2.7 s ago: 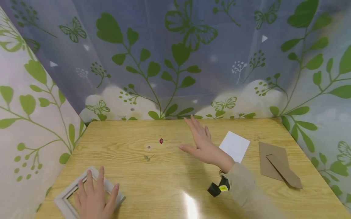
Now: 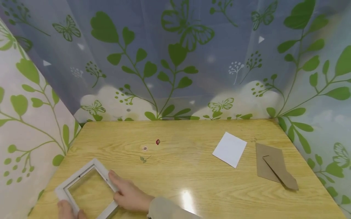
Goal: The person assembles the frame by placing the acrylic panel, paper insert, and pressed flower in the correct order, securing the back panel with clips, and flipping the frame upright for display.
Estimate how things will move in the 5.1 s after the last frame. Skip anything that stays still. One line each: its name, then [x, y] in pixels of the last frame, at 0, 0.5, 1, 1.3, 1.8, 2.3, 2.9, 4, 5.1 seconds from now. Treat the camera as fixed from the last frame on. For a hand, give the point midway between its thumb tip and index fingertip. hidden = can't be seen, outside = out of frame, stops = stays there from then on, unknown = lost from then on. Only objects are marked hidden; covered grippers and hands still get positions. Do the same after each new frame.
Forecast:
white picture frame: [90, 193] [100, 182] [119, 165] [133, 159] [160, 165] [177, 182] [183, 194] [185, 197] [185, 197]
right hand: [115, 179] [125, 167] [143, 156] [155, 151] [178, 151] [192, 166] [197, 179] [199, 166] [197, 173]

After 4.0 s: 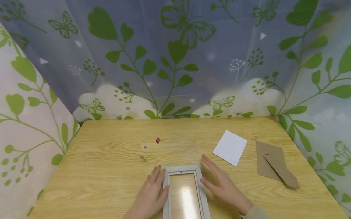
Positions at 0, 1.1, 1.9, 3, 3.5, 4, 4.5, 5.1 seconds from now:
right hand: [199, 165] [197, 172] [197, 171] [185, 144] [186, 145] [185, 145] [185, 144] [187, 153]

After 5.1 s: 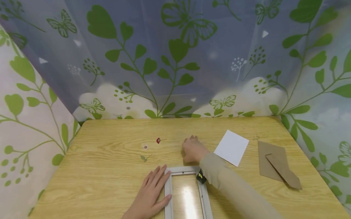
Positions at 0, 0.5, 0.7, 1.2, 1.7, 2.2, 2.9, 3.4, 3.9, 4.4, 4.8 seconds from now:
clear acrylic panel: [185, 147] [185, 143] [185, 142] [188, 139] [193, 147] [191, 178] [187, 193] stops
right hand: [188, 153] [191, 145] [193, 145] [197, 137] [202, 142] [201, 158] [195, 174] stops

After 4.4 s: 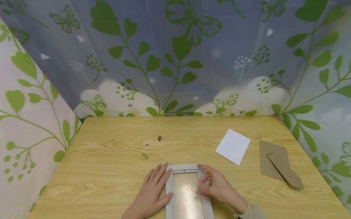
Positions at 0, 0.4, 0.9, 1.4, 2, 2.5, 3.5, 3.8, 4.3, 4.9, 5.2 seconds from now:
right hand: [196, 174] [197, 173] [197, 180] [197, 189] [198, 188] [198, 188] [198, 176] [197, 175] [197, 180] [193, 158] [181, 140]

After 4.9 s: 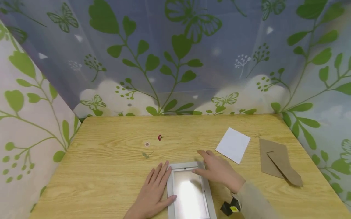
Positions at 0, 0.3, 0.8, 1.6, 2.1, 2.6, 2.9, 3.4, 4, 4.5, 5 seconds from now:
red pressed flower: [160, 137] [160, 137] [160, 137] [162, 138] [169, 135] [175, 148] [179, 160] [179, 179] [183, 186] stops
right hand: [194, 158] [182, 140] [166, 135] [166, 137] [173, 134] [181, 147] [184, 160] [184, 177] [190, 184] [186, 184] [177, 166]

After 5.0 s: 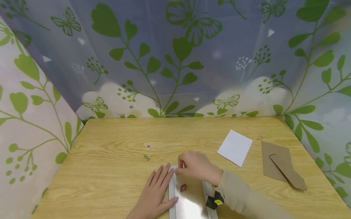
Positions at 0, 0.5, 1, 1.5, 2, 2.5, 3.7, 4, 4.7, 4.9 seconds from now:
green pressed leaf sprig: [146, 157] [146, 157] [146, 157] [146, 157] [147, 157] [148, 156] [184, 157] [191, 167] [194, 199] [194, 198]
right hand: [178, 168] [164, 148] [155, 146] [153, 153] [155, 154] [155, 154] [191, 155] [198, 164] [198, 186] [199, 186]

